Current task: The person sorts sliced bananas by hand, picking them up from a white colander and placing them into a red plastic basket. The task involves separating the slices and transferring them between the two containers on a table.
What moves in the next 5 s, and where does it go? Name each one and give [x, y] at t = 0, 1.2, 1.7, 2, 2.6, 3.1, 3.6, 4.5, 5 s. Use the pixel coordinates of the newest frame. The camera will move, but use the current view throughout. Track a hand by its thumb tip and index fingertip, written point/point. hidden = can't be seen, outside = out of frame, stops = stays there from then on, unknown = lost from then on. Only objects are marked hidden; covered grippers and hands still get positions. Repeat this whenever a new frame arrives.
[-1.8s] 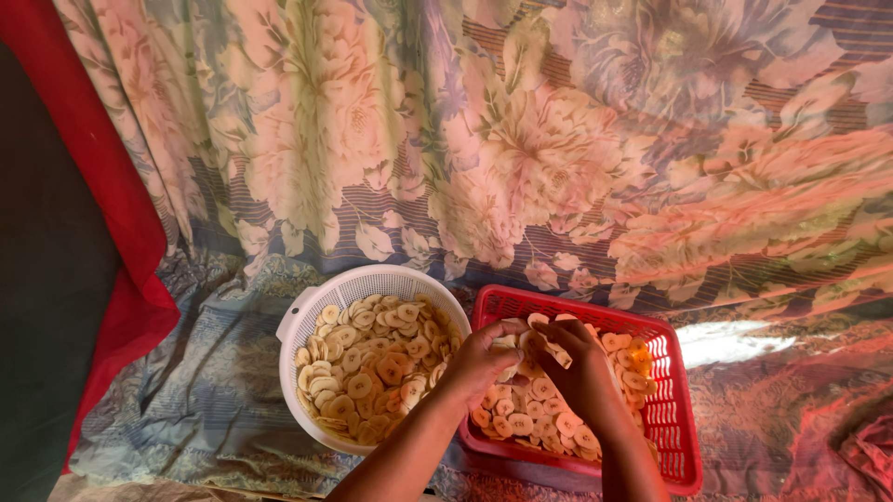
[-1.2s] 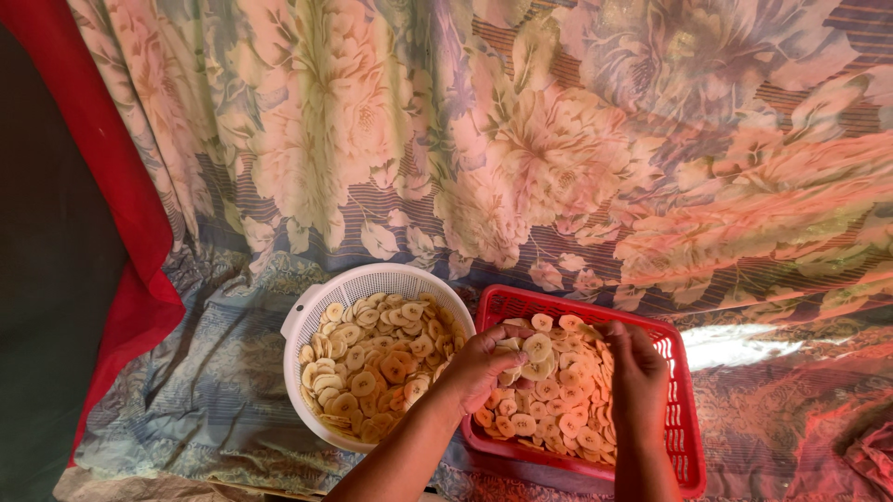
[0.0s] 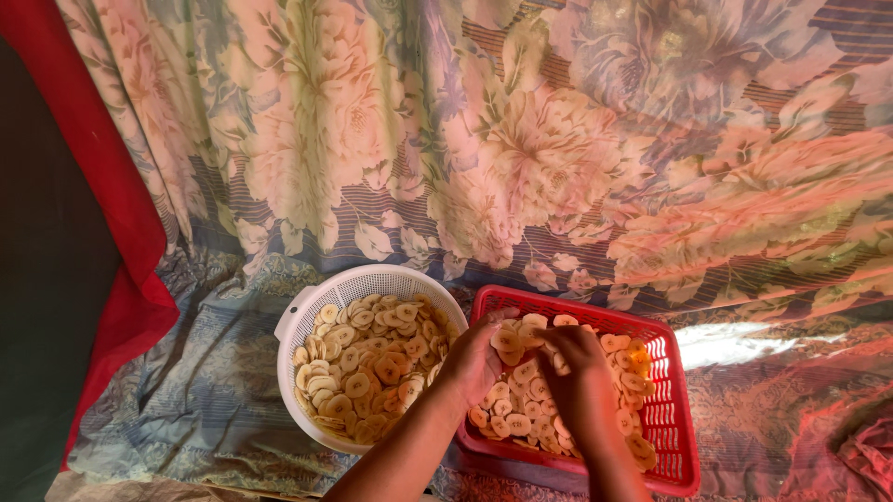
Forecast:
handful of banana slices: [513, 339] [513, 343] [528, 350] [519, 336] [513, 350] [541, 359] [516, 358] [525, 340] [533, 337]
left hand: [496, 322]/[514, 313] [521, 348]/[522, 327] [531, 354]/[535, 333] [521, 336]/[522, 321] [524, 333]/[531, 340] [546, 374]/[551, 372] [514, 330]/[530, 331] [506, 355]/[524, 304] [524, 364]/[532, 308]
right hand: [538, 356]/[538, 334] [540, 354]/[538, 339] [554, 346]/[553, 333] [601, 333]/[596, 329] [613, 332]/[606, 328] [563, 354]/[564, 341] [522, 382]/[524, 360] [585, 356]/[582, 336] [532, 380]/[532, 357]

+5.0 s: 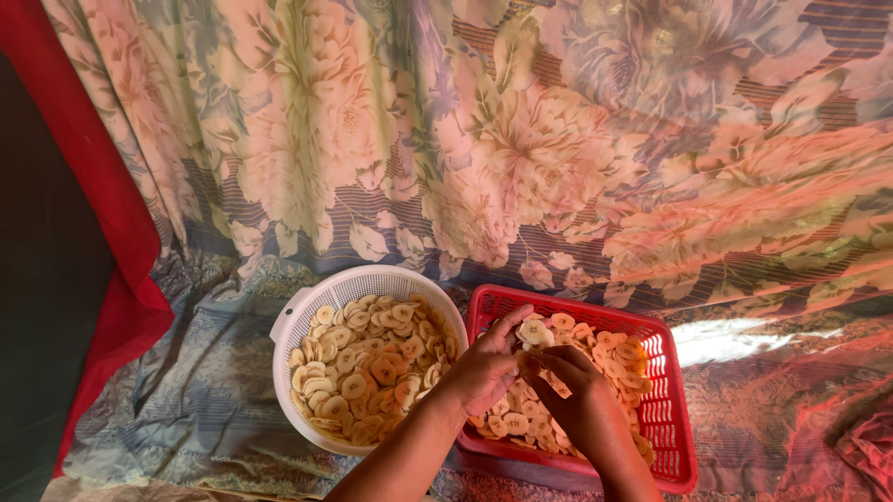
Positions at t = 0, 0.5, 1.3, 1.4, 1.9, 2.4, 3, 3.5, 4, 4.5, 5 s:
handful of banana slices: [533, 336] [539, 332] [519, 321] [523, 325] [529, 323] [544, 340] [549, 339] [545, 339] hidden hidden hidden
left hand: [524, 363]/[532, 307] [525, 363]/[534, 305] [503, 327]/[510, 298] [505, 328]/[515, 302] [527, 320]/[538, 312] [541, 336]/[546, 336] [539, 335]/[544, 325] [535, 336]/[534, 328] [423, 336]/[411, 314] [409, 378]/[418, 343] [427, 382]/[433, 354]
right hand: [532, 379]/[532, 356] [563, 362]/[558, 340] [615, 340]/[619, 329] [599, 335]/[604, 323] [542, 327]/[541, 305] [558, 337]/[562, 316] [567, 343]/[558, 334] [600, 336]/[601, 322] [650, 334]/[639, 330] [641, 337]/[639, 328] [631, 337]/[626, 328]

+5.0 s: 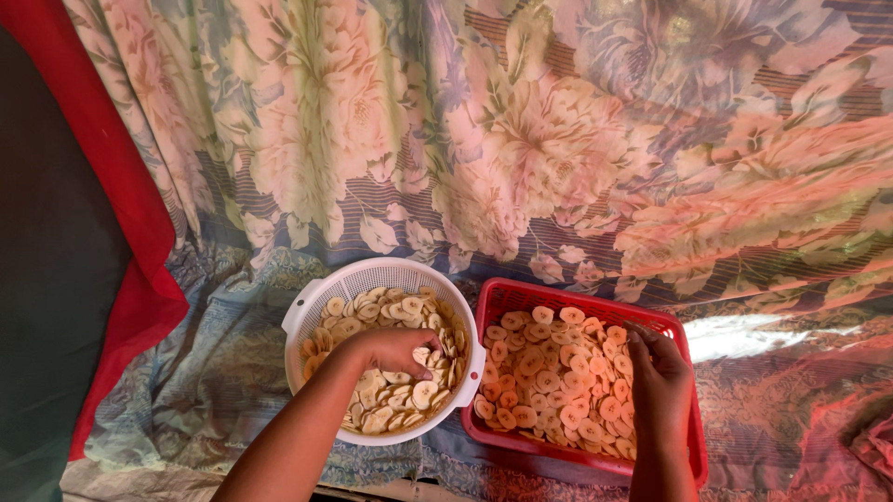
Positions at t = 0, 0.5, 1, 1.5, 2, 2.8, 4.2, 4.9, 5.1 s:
handful of banana slices: [421, 357] [403, 311] [505, 343] [521, 332] [533, 332] [539, 339] [545, 333] [540, 325] [536, 327]
left hand: [429, 381]/[436, 352] [407, 300]/[417, 288] [507, 322]/[522, 324] [508, 325]/[527, 301] [520, 337]/[537, 300] [527, 344]/[545, 312] [528, 327]/[544, 304] stops
right hand: [634, 337]/[629, 328] [568, 337]/[562, 326] [571, 336]/[570, 327] [554, 347]/[562, 334] [533, 355]/[540, 345] [541, 359]/[553, 353] [558, 358]/[559, 343] [572, 349]/[578, 341] [644, 344]/[664, 330]

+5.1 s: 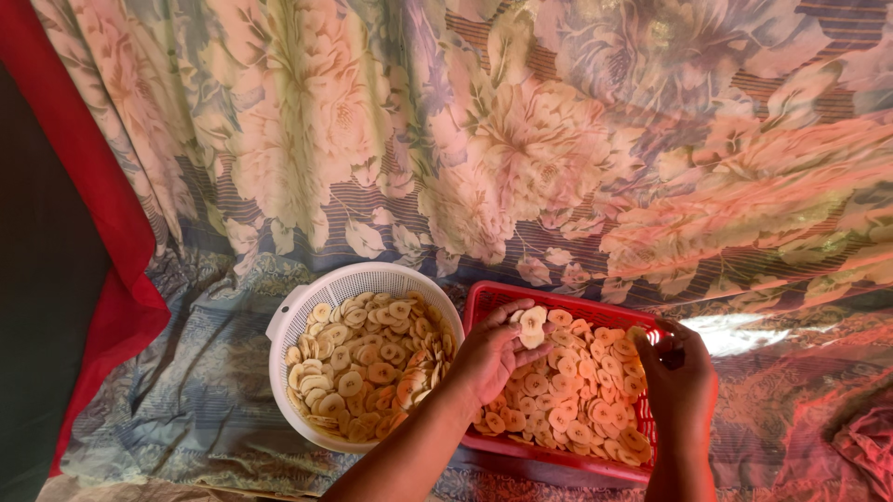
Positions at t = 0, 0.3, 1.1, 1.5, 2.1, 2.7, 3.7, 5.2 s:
handful of banana slices: [530, 326] [543, 339] [542, 352] [554, 345] [549, 369] [531, 339] hidden hidden
left hand: [517, 324]/[531, 303] [539, 341]/[556, 323] [540, 344]/[555, 332] [550, 357]/[550, 352] [541, 350]/[561, 358] [539, 342]/[547, 327] [399, 323]/[416, 303] [524, 321]/[527, 323]
right hand: [637, 341]/[656, 326] [556, 354]/[564, 326] [569, 353]/[567, 338] [579, 353]/[581, 339] [564, 359]/[566, 351] [583, 347]/[587, 337] [615, 343]/[617, 337] [585, 337]/[593, 327]

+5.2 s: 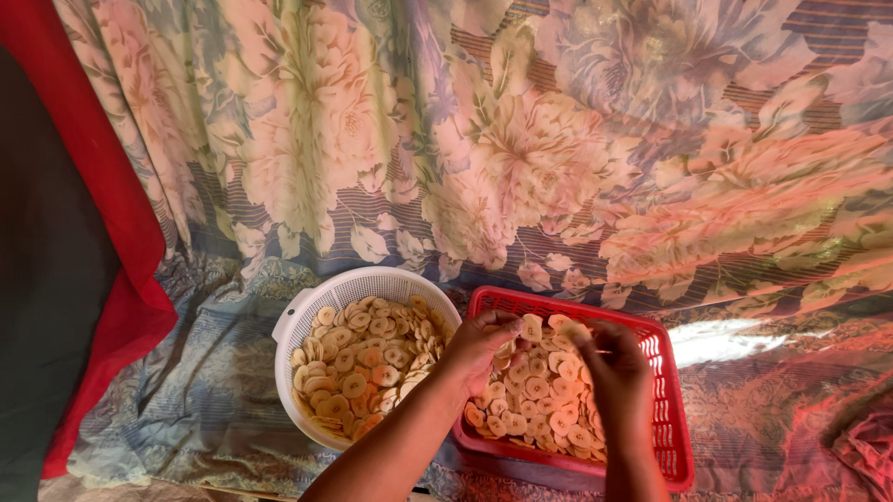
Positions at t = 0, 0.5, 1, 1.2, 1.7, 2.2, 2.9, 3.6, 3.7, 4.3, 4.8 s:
handful of banana slices: [519, 339] [525, 350] [524, 350] [531, 361] [531, 360] [522, 362] [537, 363] [534, 343] [540, 345] [544, 342] hidden
left hand: [519, 324]/[521, 326] [517, 331]/[533, 317] [517, 357]/[532, 317] [519, 359]/[529, 317] [524, 346]/[530, 309] [520, 344]/[529, 317] [524, 371]/[531, 318] [526, 347]/[521, 325] [532, 350]/[526, 336] [531, 347]/[536, 339] [403, 336]/[431, 319]
right hand: [577, 339]/[586, 329] [536, 362]/[538, 340] [529, 365]/[533, 342] [558, 355]/[555, 334] [583, 351]/[588, 339] [574, 352]/[570, 347] [553, 364]/[550, 350] [599, 344]/[601, 331] [571, 348]/[573, 332] [565, 347]/[563, 334] [645, 339]/[637, 338]

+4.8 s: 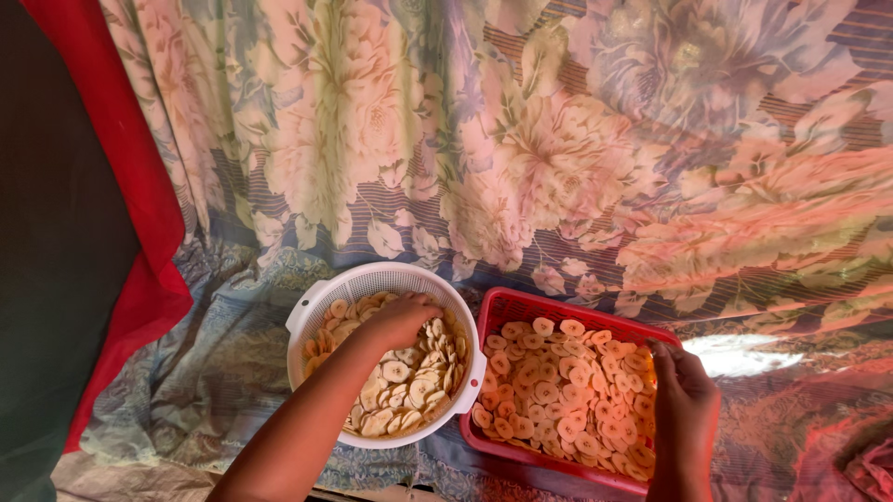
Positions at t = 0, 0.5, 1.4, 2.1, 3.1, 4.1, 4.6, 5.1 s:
handful of banana slices: hidden [407, 298] [483, 330] [505, 328] [520, 323] [517, 320] stops
left hand: [411, 331]/[440, 315] [415, 304]/[421, 291] [475, 326]/[486, 307] [503, 336]/[504, 314] [529, 333]/[532, 316] [506, 318]/[520, 314] [511, 328]/[519, 316] [516, 317]/[519, 307]
right hand: [658, 347]/[649, 346] [613, 347]/[606, 341] [537, 330]/[536, 313] [542, 345]/[539, 323] [546, 338]/[547, 317] [556, 340]/[566, 325] [524, 352]/[534, 340] [534, 349]/[540, 333]

